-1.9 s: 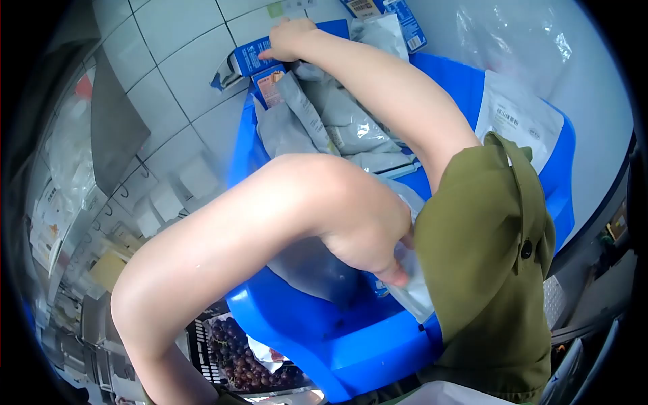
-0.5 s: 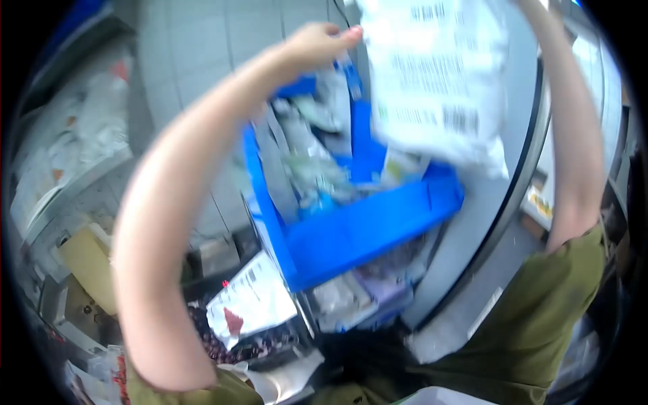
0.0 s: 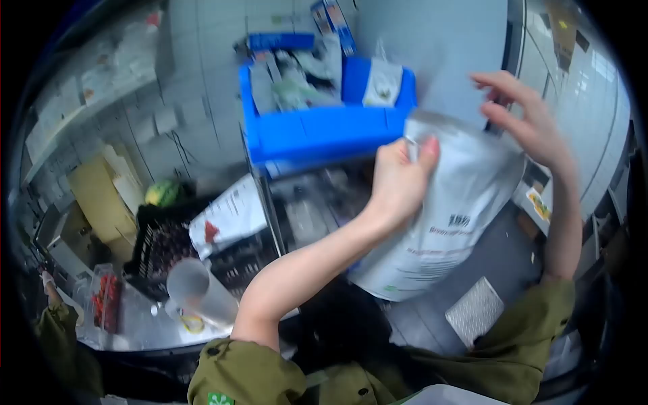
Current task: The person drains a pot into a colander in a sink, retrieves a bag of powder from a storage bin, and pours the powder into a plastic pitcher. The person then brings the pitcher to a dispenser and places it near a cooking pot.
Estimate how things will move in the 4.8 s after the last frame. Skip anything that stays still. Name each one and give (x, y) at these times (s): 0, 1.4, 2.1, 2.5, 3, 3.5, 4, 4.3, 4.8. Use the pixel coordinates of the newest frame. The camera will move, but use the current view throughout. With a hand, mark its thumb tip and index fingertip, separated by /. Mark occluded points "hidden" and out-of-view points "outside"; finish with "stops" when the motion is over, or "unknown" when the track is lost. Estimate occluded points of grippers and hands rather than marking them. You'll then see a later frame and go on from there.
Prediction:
white brown sugar powder bag: (446, 208) (323, 313) (242, 302) (241, 295) (259, 284) (260, 281) (263, 281) (262, 295) (264, 286)
left hand: (435, 140)/(444, 152) (302, 282)/(306, 282) (227, 276)/(232, 284) (228, 276)/(232, 278) (249, 266)/(252, 269) (241, 268)/(230, 261) (249, 268)/(235, 255) (234, 266)/(233, 258) (256, 295)/(235, 272)
right hand: (486, 106)/(480, 95) (358, 299)/(358, 284) (233, 301)/(251, 290) (231, 274)/(239, 278) (250, 258)/(258, 255) (258, 242)/(261, 234) (286, 283)/(282, 272) (276, 290)/(287, 281) (274, 280)/(277, 276)

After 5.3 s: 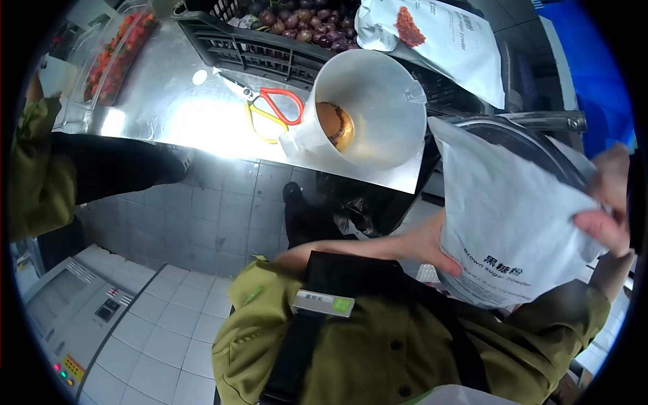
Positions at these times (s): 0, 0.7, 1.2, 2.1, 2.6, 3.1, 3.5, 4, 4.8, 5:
white brown sugar powder bag: (511, 218) (476, 157) (480, 153) (451, 128) (444, 128) (435, 122) (425, 119) (416, 116) (406, 111) (418, 116)
left hand: (453, 276)/(474, 207) (479, 248)/(490, 218) (491, 250)/(501, 227) unknown
right hand: (584, 241)/(589, 218) (488, 95)/(505, 96) (470, 95)/(476, 94) (473, 135)/(479, 126) (462, 120)/(470, 116) (449, 116)/(459, 111) (446, 115)/(454, 108) (443, 115)/(450, 108) (427, 109)/(442, 103) (450, 121)/(458, 108)

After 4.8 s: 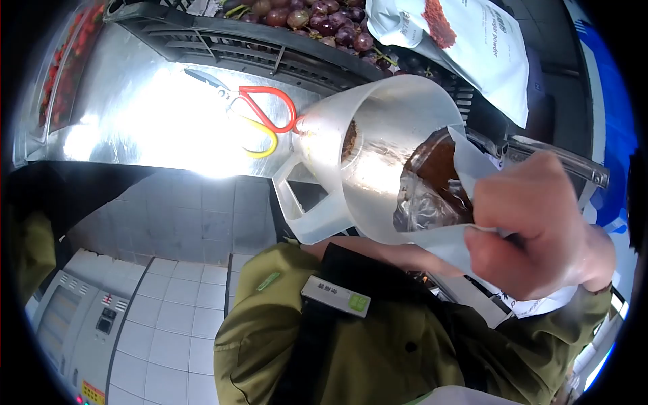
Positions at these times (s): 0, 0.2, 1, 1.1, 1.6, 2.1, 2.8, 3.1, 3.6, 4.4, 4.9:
white brown sugar powder bag: (466, 218) (475, 221) (482, 266) (490, 280) (525, 318) (533, 286) (533, 266) (534, 316) (530, 336) (556, 318) (540, 314)
translucent pitcher with brown powder: (375, 157) (375, 157) (375, 157) (375, 157) (375, 157) (375, 157) (382, 264) (406, 277) stops
right hand: (494, 228)/(514, 226) (511, 240)/(527, 236) (510, 282)/(515, 280) (510, 293)/(519, 291) (495, 319)/(511, 308) (530, 330)/(530, 318) (534, 318)/(539, 314) (527, 351)/(538, 340) (537, 373)/(551, 355) (568, 370)/(586, 357) (564, 369)/(576, 352)

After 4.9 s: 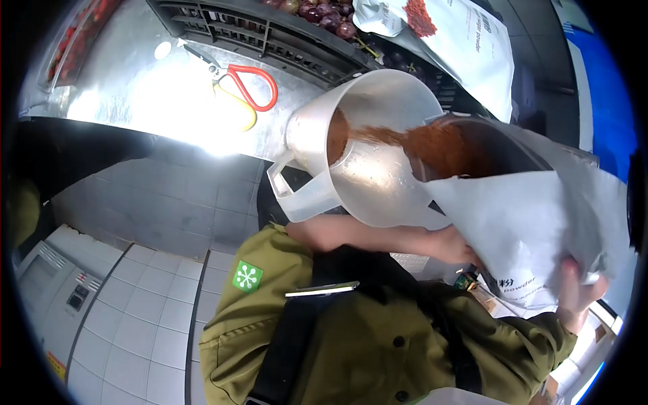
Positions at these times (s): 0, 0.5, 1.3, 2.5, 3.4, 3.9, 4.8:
white brown sugar powder bag: (516, 208) (518, 216) (474, 201) (446, 193) (444, 191) (444, 180) (573, 289)
left hand: (479, 271)/(501, 241) (471, 263)/(492, 235) (454, 232)/(457, 193) (438, 192)/(444, 181) (479, 177)/(466, 177) (478, 165)/(465, 164) (625, 239)/(616, 224)
right hand: (571, 266)/(578, 249) (559, 265)/(564, 249) (478, 233)/(489, 220) (481, 205)/(499, 200) (477, 183)/(481, 180) (479, 183)/(481, 181) (599, 293)/(608, 292)

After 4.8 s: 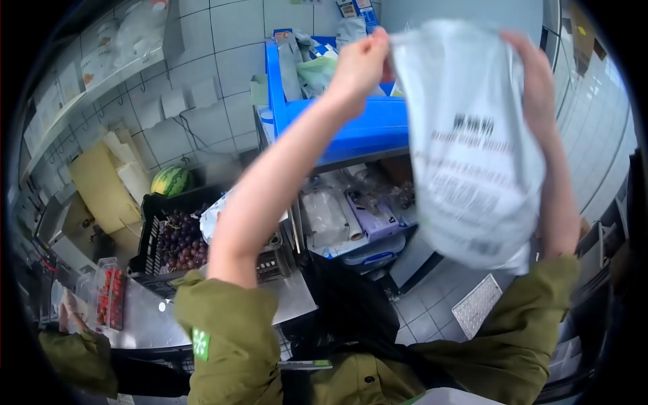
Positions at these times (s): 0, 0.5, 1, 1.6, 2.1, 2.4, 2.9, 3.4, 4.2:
white brown sugar powder bag: (471, 142) (397, 36) (350, 59) (331, 51) hidden hidden hidden hidden hidden
white bag with red powder picture: (213, 221) (213, 221) (250, 208) (171, 162) (223, 252) (321, 234) (326, 290) (216, 374) (162, 326)
translucent pitcher with brown powder: (224, 295) (224, 295) (224, 295) (224, 295) (224, 295) (224, 295) (203, 394) outside outside
left hand: (382, 33)/(387, 54) (155, 152)/(159, 154) (244, 228)/(245, 210) (173, 176)/(175, 172) (183, 244)/(193, 221) (161, 289)/(161, 271) outside unknown
right hand: (499, 63)/(492, 37) outside outside/(394, 3) (348, 1)/(369, 13) (277, 163)/(276, 147) (309, 206)/(304, 193) (324, 307)/(323, 298) (217, 361)/(218, 360) (167, 315)/(169, 312)

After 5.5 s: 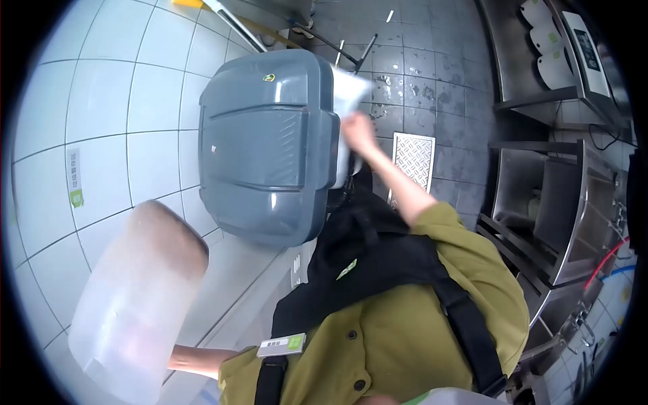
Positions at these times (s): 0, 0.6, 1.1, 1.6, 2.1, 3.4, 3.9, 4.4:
translucent pitcher with brown powder: (137, 299) (210, 178) hidden hidden hidden hidden hidden hidden
gray trash bin lid: (265, 149) (284, 113) hidden hidden hidden hidden hidden hidden
left hand: (136, 309)/(136, 302) (119, 216)/(112, 211) unknown
right hand: (344, 121)/(346, 120) (353, 122)/(351, 111) (524, 5)/(526, 8) unknown

